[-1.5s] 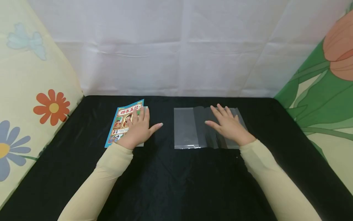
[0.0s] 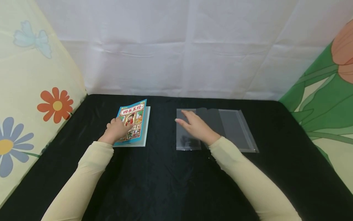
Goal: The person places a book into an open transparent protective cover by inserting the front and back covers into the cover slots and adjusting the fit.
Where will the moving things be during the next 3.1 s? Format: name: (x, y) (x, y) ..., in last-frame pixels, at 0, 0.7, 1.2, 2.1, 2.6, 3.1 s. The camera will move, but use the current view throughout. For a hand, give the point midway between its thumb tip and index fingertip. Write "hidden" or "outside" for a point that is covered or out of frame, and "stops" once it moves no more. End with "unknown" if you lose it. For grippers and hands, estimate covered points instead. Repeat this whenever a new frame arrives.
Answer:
right hand: (186, 115) (170, 122) (160, 127) (153, 132) stops

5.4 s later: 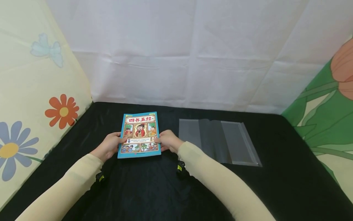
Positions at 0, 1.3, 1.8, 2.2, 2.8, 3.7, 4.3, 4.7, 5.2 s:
blue illustrated paperback book: (140, 134) (146, 134) (150, 134) (152, 134) (154, 134) (161, 135) (165, 135) (167, 136) (169, 137)
left hand: (133, 134) (139, 134) (142, 134) (144, 134) (146, 134) (154, 136) (158, 136) (160, 137) (161, 138)
right hand: (161, 140) (168, 140) (172, 140) (174, 140) (177, 141) (184, 141) (188, 141) (190, 143) (192, 143)

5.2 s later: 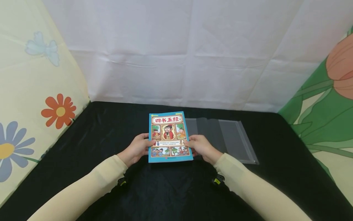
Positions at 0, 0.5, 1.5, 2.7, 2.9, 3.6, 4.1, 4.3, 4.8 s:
blue illustrated paperback book: (169, 136) (172, 136) (179, 135) (188, 136) (190, 136) (194, 136) (198, 137) (200, 137) (204, 137)
left hand: (161, 137) (165, 137) (171, 137) (181, 137) (182, 138) (186, 138) (190, 138) (192, 138) (196, 139)
right hand: (192, 142) (195, 142) (202, 141) (212, 141) (213, 142) (218, 143) (222, 143) (225, 143) (229, 143)

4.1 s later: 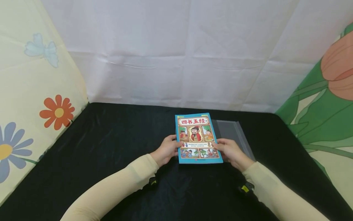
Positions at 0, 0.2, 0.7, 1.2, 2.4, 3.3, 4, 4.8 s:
blue illustrated paperback book: (196, 137) (199, 137) (202, 137) (207, 137) (217, 139) (223, 139) (228, 138) (228, 138)
left hand: (188, 138) (190, 138) (195, 139) (199, 140) (212, 143) (218, 144) (221, 144) (228, 147)
right hand: (220, 143) (223, 143) (227, 143) (232, 143) (243, 144) (250, 143) (255, 143) (254, 145)

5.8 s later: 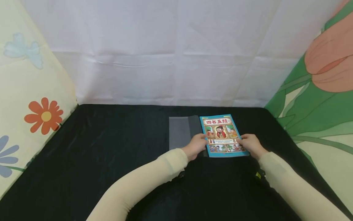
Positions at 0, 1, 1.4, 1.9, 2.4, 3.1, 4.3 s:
left hand: (215, 139) (194, 127) unknown
right hand: (247, 140) (246, 139) (245, 140) (246, 140) (246, 140) (244, 126) (211, 132)

